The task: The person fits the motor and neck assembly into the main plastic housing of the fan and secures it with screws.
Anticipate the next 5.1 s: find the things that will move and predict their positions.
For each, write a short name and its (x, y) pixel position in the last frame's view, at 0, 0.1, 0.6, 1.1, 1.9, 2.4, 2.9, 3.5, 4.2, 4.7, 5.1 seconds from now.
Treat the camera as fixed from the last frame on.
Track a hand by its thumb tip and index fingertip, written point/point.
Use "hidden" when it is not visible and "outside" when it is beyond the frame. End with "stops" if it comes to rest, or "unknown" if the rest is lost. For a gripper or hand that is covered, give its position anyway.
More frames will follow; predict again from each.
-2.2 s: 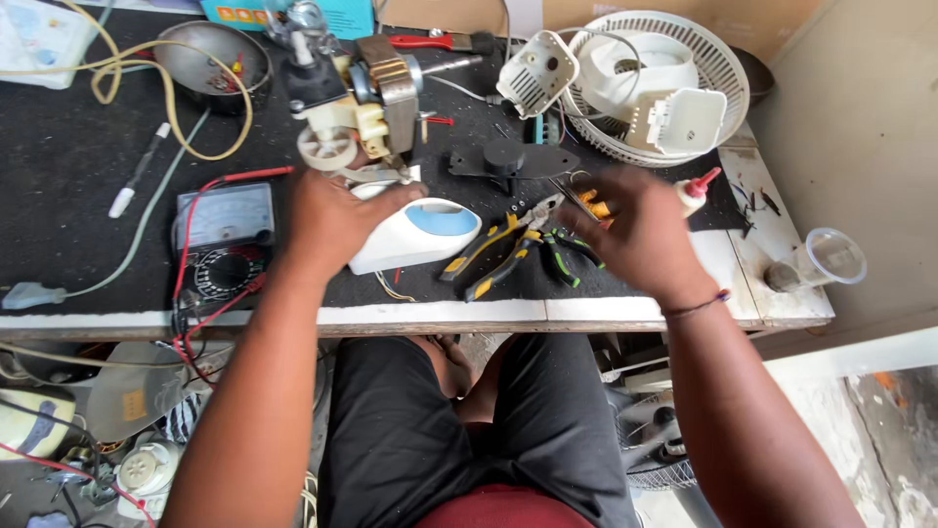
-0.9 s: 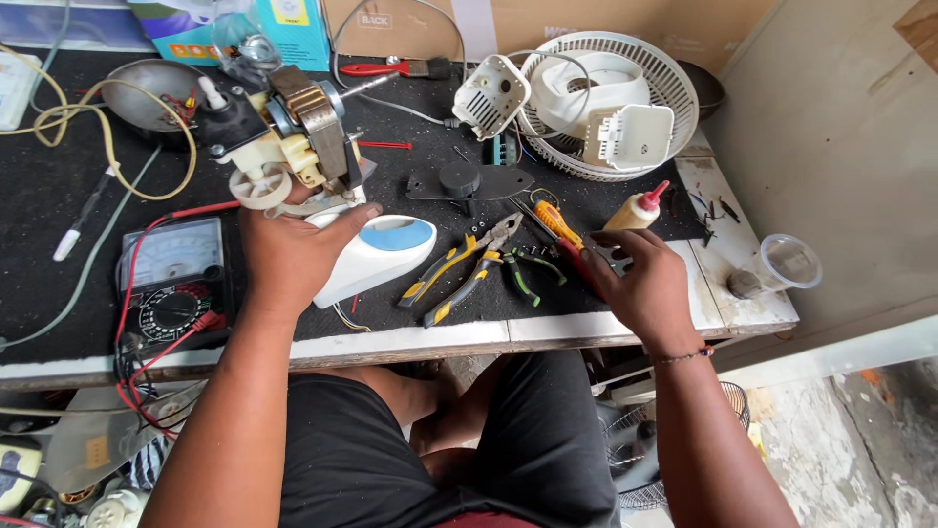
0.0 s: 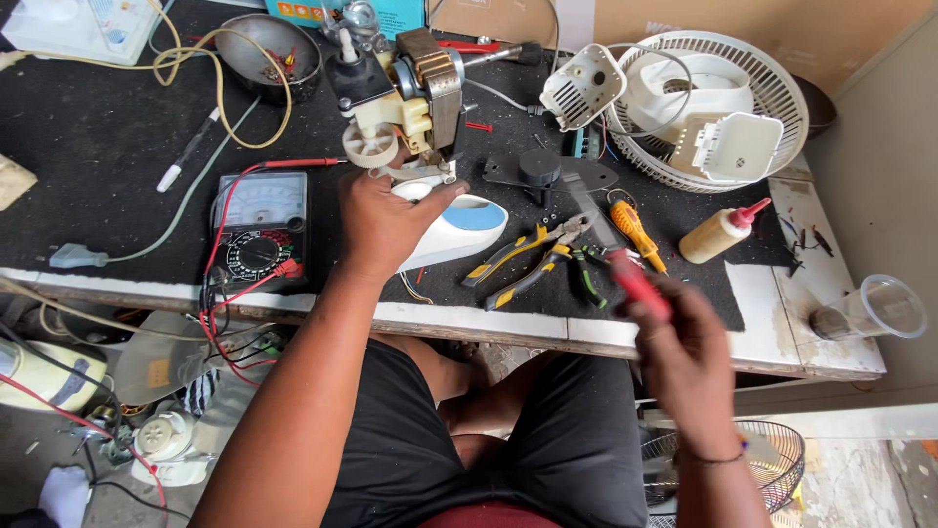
red-handled screwdriver: (621, 264) (562, 269) (521, 266) (513, 261) (507, 266) (501, 267) (517, 262) (507, 268) (517, 263) (507, 267) (497, 275)
right hand: (630, 312)/(640, 279) (582, 321)/(585, 285) (535, 316)/(544, 271) (538, 329)/(546, 277) (534, 341)/(510, 296) (512, 336)/(519, 285) (552, 327)/(576, 283) (530, 352)/(571, 299) (561, 323)/(569, 325) (536, 331)/(551, 335) (490, 339)/(516, 282)

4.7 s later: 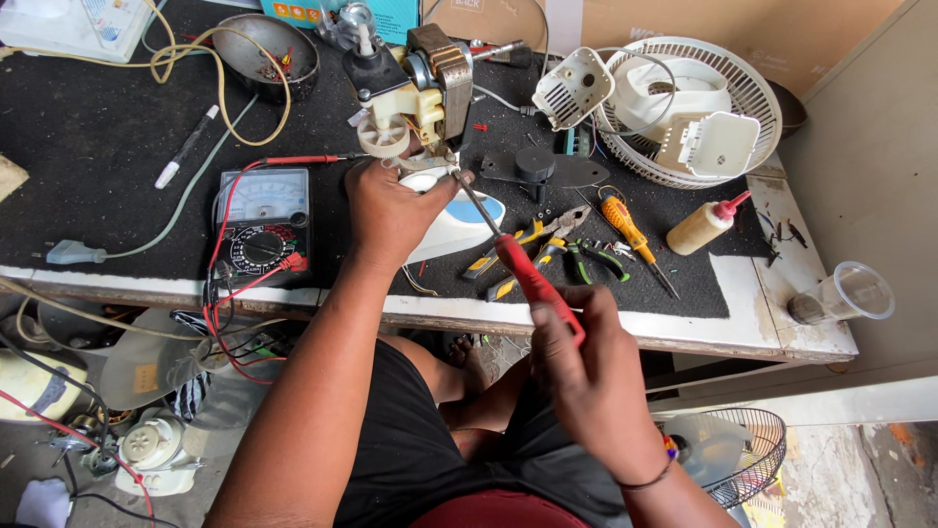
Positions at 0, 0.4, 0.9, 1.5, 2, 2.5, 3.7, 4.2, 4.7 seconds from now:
white fan housing with motor assembly: (425, 185) (425, 185) (425, 185) (426, 184) (431, 186) (428, 186) (426, 185) (493, 187) (540, 230)
red-handled screwdriver: (513, 255) (504, 262) (514, 256) (519, 252) (650, 241) (644, 236) (624, 236) (627, 242) (631, 248)
left hand: (462, 172)/(438, 147) (462, 174)/(441, 154) (450, 171)/(440, 146) (454, 171)/(441, 146) (463, 173)/(437, 149) (466, 173)/(441, 153) (454, 185)/(437, 146) (480, 134)/(459, 118) (488, 202)/(494, 189)
right hand: (542, 314)/(555, 320) (499, 324)/(522, 269) (530, 287)/(533, 259) (565, 272)/(530, 251) (645, 276)/(669, 244) (639, 273)/(657, 240) (608, 284)/(636, 249) (623, 284)/(615, 232) (603, 284)/(630, 196)

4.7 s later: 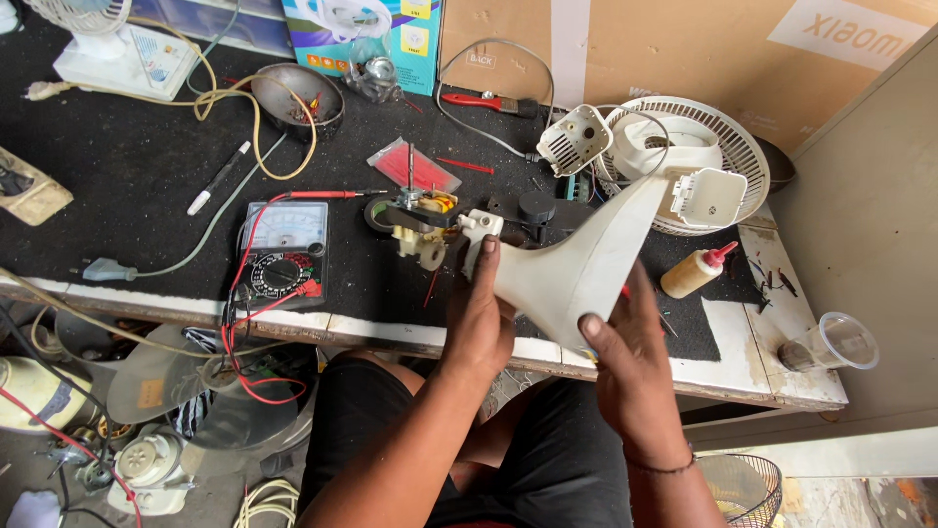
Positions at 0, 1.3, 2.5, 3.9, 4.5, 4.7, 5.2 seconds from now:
white fan housing with motor assembly: (535, 271) (383, 185) (448, 152) (405, 180) (407, 177) (396, 177) (384, 178)
left hand: (488, 243)/(496, 231) (430, 245)/(416, 226) (468, 229)/(423, 180) (434, 245)/(425, 216) (444, 243)/(420, 218) (439, 248)/(418, 220) (432, 244)/(417, 221)
right hand: (587, 323)/(616, 245) (480, 199)/(478, 166) (452, 235)/(457, 237) (439, 261)/(449, 237) (453, 270)/(464, 232) (573, 256)/(579, 236) (634, 314)/(643, 293)

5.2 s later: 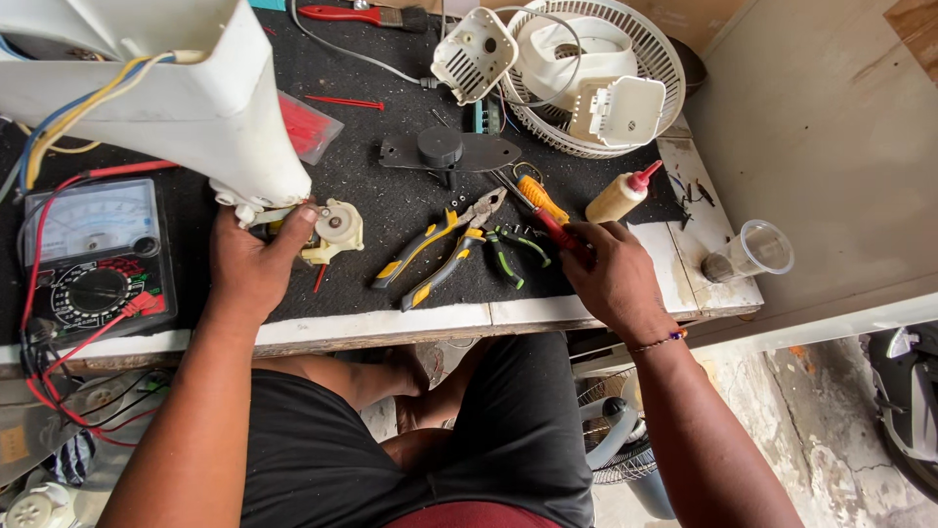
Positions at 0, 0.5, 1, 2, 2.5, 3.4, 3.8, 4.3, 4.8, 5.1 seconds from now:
white fan housing with motor assembly: (220, 132) (221, 132) (218, 130) (219, 127) (219, 130) (232, 125) (247, 122) (264, 121) stops
red-handled screwdriver: (548, 224) (545, 222) (548, 222) (589, 220) (577, 225) stops
orange-handled screwdriver: (550, 207) (550, 207) (550, 207) (557, 215) (527, 209) stops
green-handled cutters: (513, 251) (507, 256) (482, 255) stops
small metal screw: hidden hidden hidden hidden hidden (469, 190) (336, 199) (312, 212) (308, 213) (302, 215)
right hand: (561, 254)/(568, 230) (520, 268)/(528, 249) (561, 245)/(576, 220) (573, 252)/(576, 231) (545, 244)/(552, 228) (475, 199)/(472, 187) (352, 201)/(342, 189) (320, 207)/(312, 199) (324, 206)/(311, 204) (318, 212)/(306, 207)

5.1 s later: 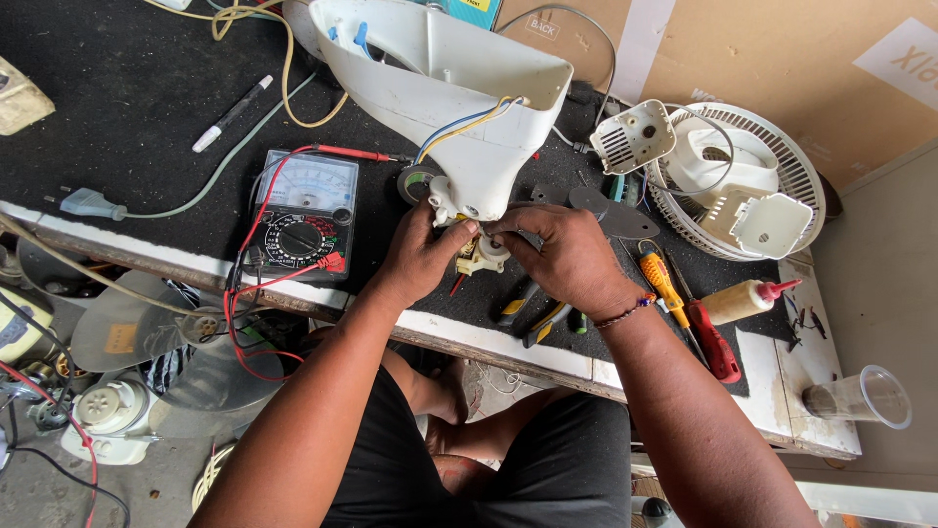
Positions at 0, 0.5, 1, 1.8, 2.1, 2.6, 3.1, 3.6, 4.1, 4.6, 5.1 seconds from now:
white fan housing with motor assembly: (472, 147) (470, 145) (471, 143) (470, 145) (471, 145) (472, 144) (470, 145) (469, 146) (466, 146) (459, 139) (448, 136)
right hand: (499, 234)/(490, 226) (495, 234)/(494, 227) (494, 231)/(491, 228) (498, 233)/(496, 229) (499, 235)/(500, 230) (493, 232)/(493, 225) (494, 234)/(490, 225) (495, 233)/(495, 227) (496, 232)/(499, 222) (499, 233)/(497, 216) (684, 279)/(686, 262)

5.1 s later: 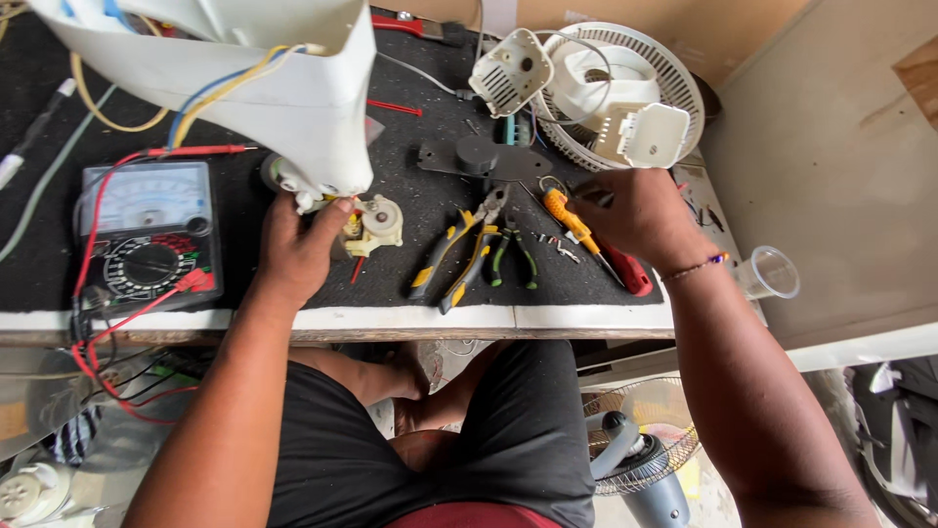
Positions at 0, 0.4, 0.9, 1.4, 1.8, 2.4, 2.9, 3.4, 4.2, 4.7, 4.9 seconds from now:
white fan housing with motor assembly: (293, 110) (300, 113) (320, 109) (324, 112) (324, 110) (324, 109) (324, 110) (320, 110) (299, 114) stops
orange-handled screwdriver: (579, 230) (568, 216) (548, 135) (383, 95) (377, 94) (379, 66) hidden hidden (554, 240) (541, 242) (541, 242)
right hand: (576, 208)/(577, 192) (561, 223)/(569, 204) (556, 126)/(576, 53) (388, 86)/outside (368, 94)/(380, 2) (349, 90)/outside (340, 83)/outside (338, 82)/outside (541, 231)/(537, 194) (614, 250)/(629, 246) (604, 271)/(631, 273)

